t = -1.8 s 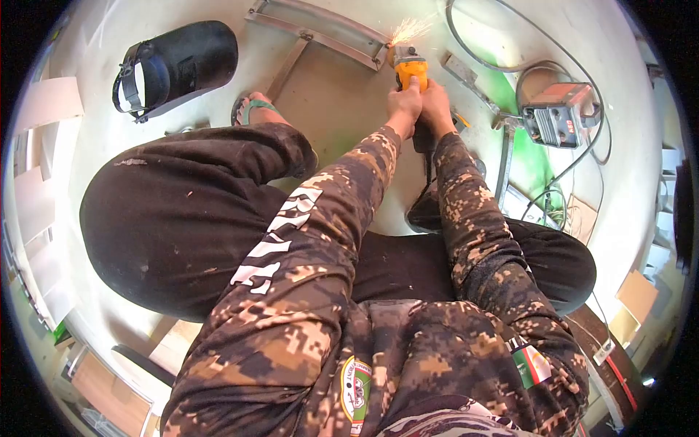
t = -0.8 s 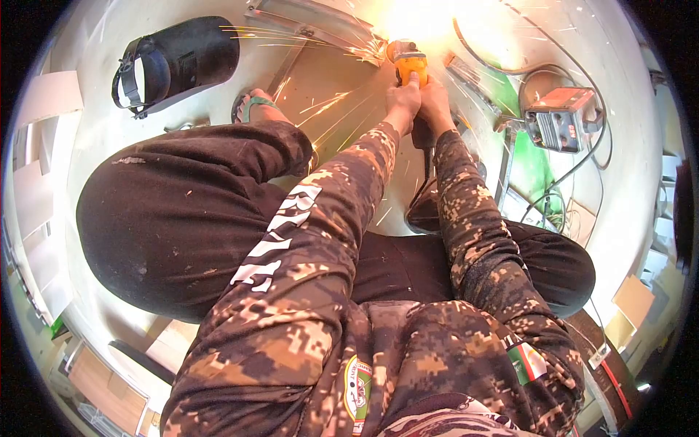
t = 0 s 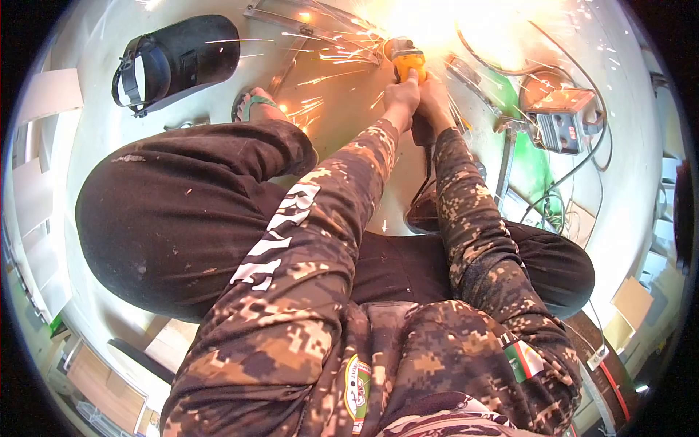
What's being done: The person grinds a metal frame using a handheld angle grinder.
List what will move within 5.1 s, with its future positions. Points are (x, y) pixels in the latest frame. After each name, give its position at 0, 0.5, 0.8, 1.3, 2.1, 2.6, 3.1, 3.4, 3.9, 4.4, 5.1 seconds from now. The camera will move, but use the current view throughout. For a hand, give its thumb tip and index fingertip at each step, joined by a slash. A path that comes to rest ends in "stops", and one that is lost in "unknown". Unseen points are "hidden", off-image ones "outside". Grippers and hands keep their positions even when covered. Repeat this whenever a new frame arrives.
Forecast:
left hand: (411, 70)/(406, 85) (411, 68)/(408, 81) (413, 68)/(405, 79) (413, 67)/(406, 78) (410, 65)/(404, 80) (413, 61)/(405, 74) (412, 55)/(407, 65) stops
right hand: (405, 77)/(417, 78) (405, 76)/(415, 77) (406, 73)/(416, 74) (405, 72)/(416, 76) (403, 71)/(414, 76) (408, 68)/(419, 72) (407, 62)/(418, 66) stops

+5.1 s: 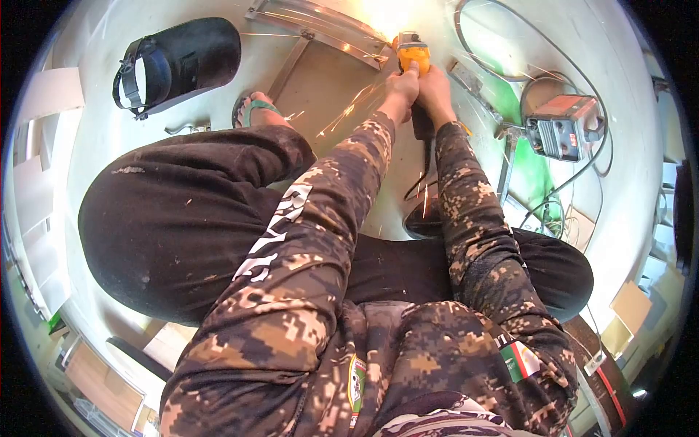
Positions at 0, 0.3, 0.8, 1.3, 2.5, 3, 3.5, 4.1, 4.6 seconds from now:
yellow and black angle grinder: (415, 67) (413, 69) (422, 69) (413, 71) (408, 85) stops
left hand: (415, 61)/(410, 74) (413, 66)/(410, 77) (421, 65)/(416, 74) (413, 65)/(410, 74) (412, 81)/(411, 99) (418, 81)/(406, 103) (415, 80)/(408, 102) stops
right hand: (410, 67)/(423, 73) (410, 70)/(423, 76) (417, 71)/(427, 75) (409, 70)/(420, 74) (406, 89)/(415, 91) stops

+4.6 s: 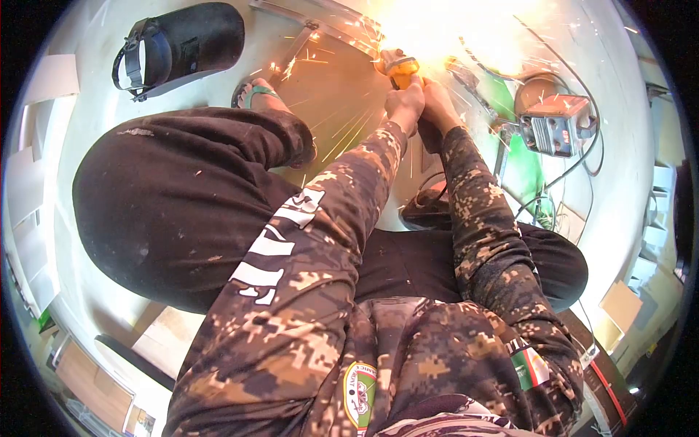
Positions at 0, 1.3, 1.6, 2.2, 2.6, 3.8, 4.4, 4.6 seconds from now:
left hand: (414, 76)/(404, 95) (413, 77)/(401, 93) (414, 72)/(407, 86) (407, 68)/(406, 80) (406, 70)/(405, 80) (419, 64)/(413, 85) (411, 67)/(403, 83) (409, 64)/(414, 84)

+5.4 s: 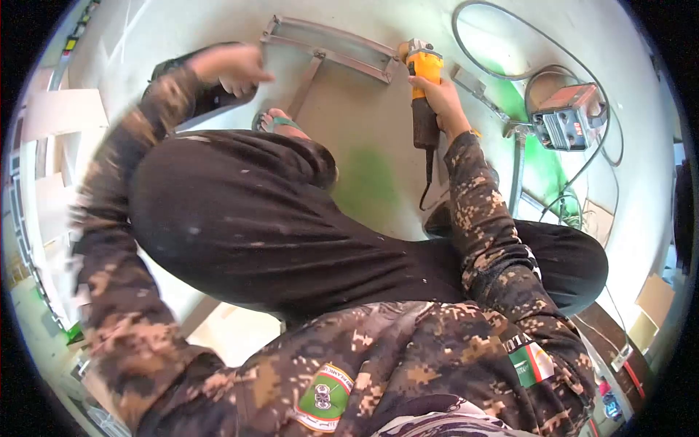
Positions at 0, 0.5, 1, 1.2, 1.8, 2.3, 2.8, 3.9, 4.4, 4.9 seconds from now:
yellow and black angle grinder: (424, 85) (393, 71) (354, 79) (352, 71) (347, 72) (342, 91) (340, 89) (336, 83) stops
left hand: (271, 77)/(250, 85) (303, 103)/(292, 102) (345, 70)/(363, 96) (352, 62)/(373, 82) (345, 64)/(365, 80) (341, 85)/(358, 101) (337, 82)/(354, 97) (339, 83)/(350, 97) (334, 79)/(346, 96) (333, 78)/(345, 97)
right hand: (412, 77)/(418, 81) (379, 67)/(388, 74) (345, 78)/(362, 82) (346, 73)/(364, 76) (339, 73)/(360, 75) (334, 94)/(350, 92) (330, 91)/(348, 90) (320, 89)/(341, 93) stops

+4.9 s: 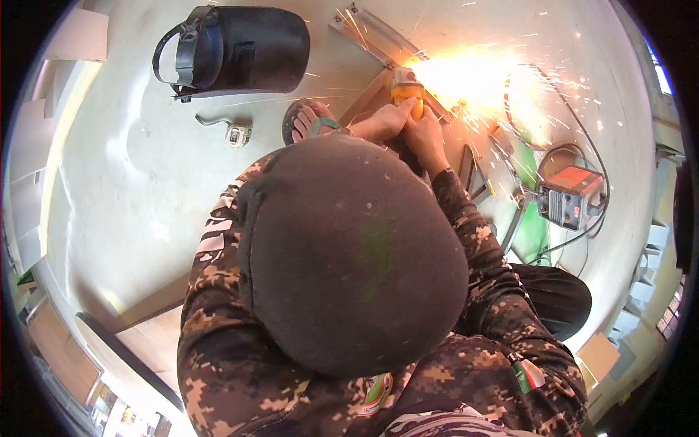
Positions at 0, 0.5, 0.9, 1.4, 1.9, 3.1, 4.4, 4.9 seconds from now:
right hand: (403, 102)/(412, 113) (414, 111)/(422, 118) (408, 103)/(418, 111) (402, 107)/(412, 115) stops

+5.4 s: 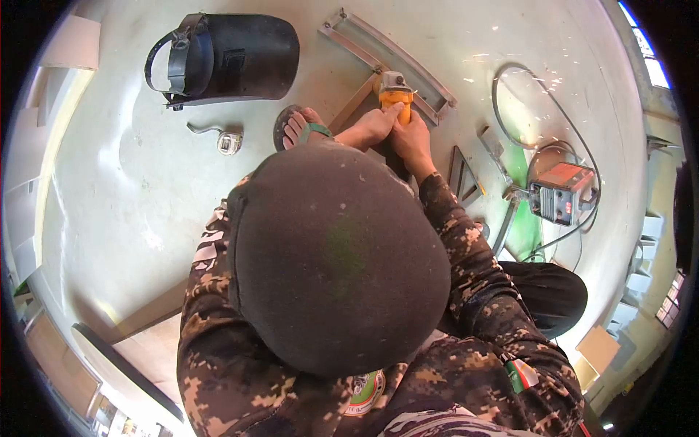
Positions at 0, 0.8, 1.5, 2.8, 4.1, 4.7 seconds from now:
yellow and black angle grinder: (396, 106) (404, 88) stops
left hand: (399, 101)/(392, 124) (404, 83)/(414, 93) (405, 85)/(414, 94) (401, 82)/(410, 93) stops
right hand: (387, 109)/(401, 115) (400, 92)/(413, 92) (398, 92)/(410, 90) (395, 89)/(408, 90) stops

